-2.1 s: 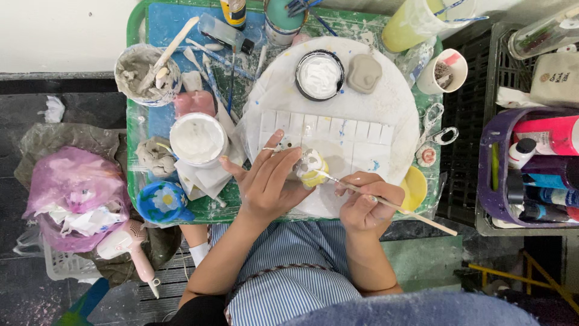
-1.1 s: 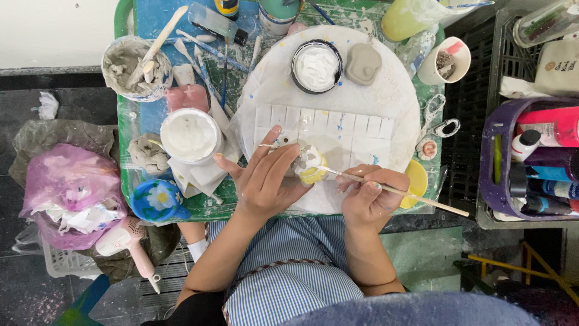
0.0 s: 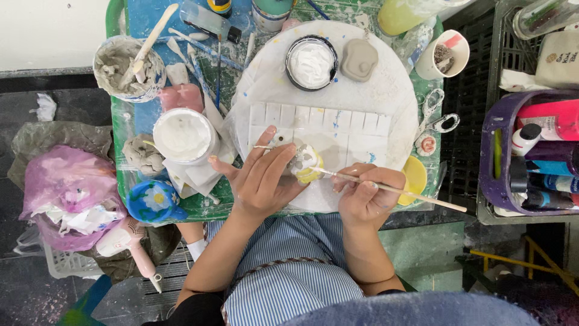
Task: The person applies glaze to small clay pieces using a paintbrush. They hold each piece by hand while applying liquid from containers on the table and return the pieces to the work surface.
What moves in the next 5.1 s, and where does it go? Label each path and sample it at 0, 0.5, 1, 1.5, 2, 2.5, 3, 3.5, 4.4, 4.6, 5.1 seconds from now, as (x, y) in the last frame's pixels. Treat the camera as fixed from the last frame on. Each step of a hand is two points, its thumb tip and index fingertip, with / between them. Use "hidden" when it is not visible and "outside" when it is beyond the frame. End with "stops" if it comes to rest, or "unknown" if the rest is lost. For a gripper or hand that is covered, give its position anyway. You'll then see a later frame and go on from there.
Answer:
wooden-handled paintbrush: (389, 188) (396, 180) (398, 176) (398, 179) (403, 181) (387, 206) (390, 200) (389, 203) (394, 205) (392, 200) (396, 194)
left hand: (313, 168)/(290, 147) (310, 168)/(293, 150) (306, 169)/(294, 153) (308, 167)/(294, 153) (301, 164)/(294, 151) (302, 162)/(294, 148) (308, 166)/(296, 148) (298, 162)/(299, 150) (299, 164)/(299, 151) (297, 163)/(297, 151) (302, 165)/(298, 151)
right hand: (367, 184)/(371, 173) (377, 178)/(374, 168) (381, 166)/(377, 162) (379, 172)/(378, 167) (397, 179)/(388, 172) (369, 204)/(370, 188) (365, 197)/(368, 183) (367, 194)/(370, 182) (378, 200)/(375, 187) (370, 196)/(370, 183) (373, 190)/(373, 177)

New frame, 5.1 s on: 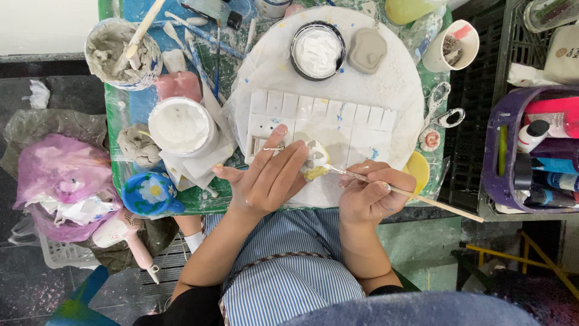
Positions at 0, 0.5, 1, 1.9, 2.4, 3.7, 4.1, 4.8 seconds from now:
small yellow and white clay figurine: (315, 160) (316, 161) (319, 166) (319, 164) (320, 164) (321, 164) (319, 165) (312, 194)
wooden-handled paintbrush: (404, 192) (409, 190) (408, 189) (404, 184) (407, 181) (411, 179) (411, 178) (414, 145)
left hand: (306, 159)/(302, 145) (304, 158)/(304, 144) (325, 176)/(302, 142) (324, 179)/(307, 141) (326, 178)/(306, 140) (324, 179)/(307, 141) (322, 179)/(305, 142) (314, 211)/(304, 163)
right hand: (380, 187)/(379, 173) (394, 183)/(389, 172) (399, 188)/(392, 174) (387, 179)/(383, 168) (390, 174)/(384, 165) (399, 172)/(390, 164) (401, 171)/(391, 164) (384, 128)/(393, 122)

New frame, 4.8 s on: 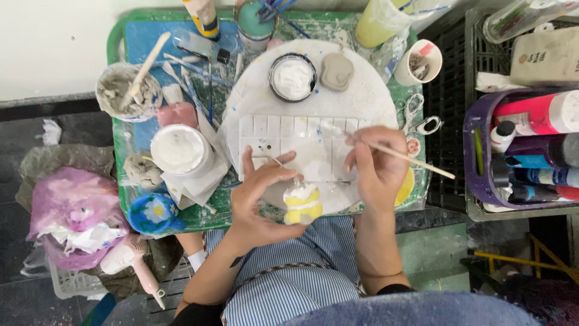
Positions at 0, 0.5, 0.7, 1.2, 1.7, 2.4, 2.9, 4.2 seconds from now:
small yellow and white clay figurine: (302, 203) (310, 187) (309, 178) (292, 119) (270, 79) (270, 80) (273, 83) (273, 86)
wooden-handled paintbrush: (389, 151) (352, 100) (351, 105) (395, 54) (358, 38) (339, 51) (353, 47) (353, 45)
left hand: (306, 219)/(292, 175) (313, 199)/(294, 167) (314, 190)/(293, 160) (301, 136)/(276, 94) (283, 99)/(250, 47) (284, 99)/(250, 55) (285, 102)/(252, 53) (284, 106)/(254, 54)
right hand: (361, 139)/(369, 133) (328, 98)/(330, 91) (323, 106)/(318, 98) (383, 43)/(380, 50) (326, 36)/(323, 38) (323, 47)/(320, 54) (324, 49)/(320, 54) (318, 51)/(319, 45)

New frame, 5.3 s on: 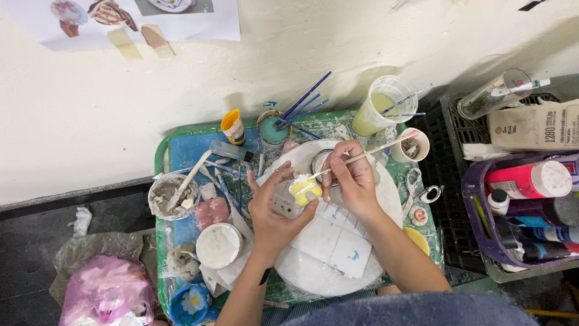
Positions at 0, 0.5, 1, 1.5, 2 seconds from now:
right hand: (337, 160)/(336, 156) (336, 158)/(336, 155) (330, 168)/(331, 166) (328, 166)/(331, 167) (326, 166)/(330, 167)

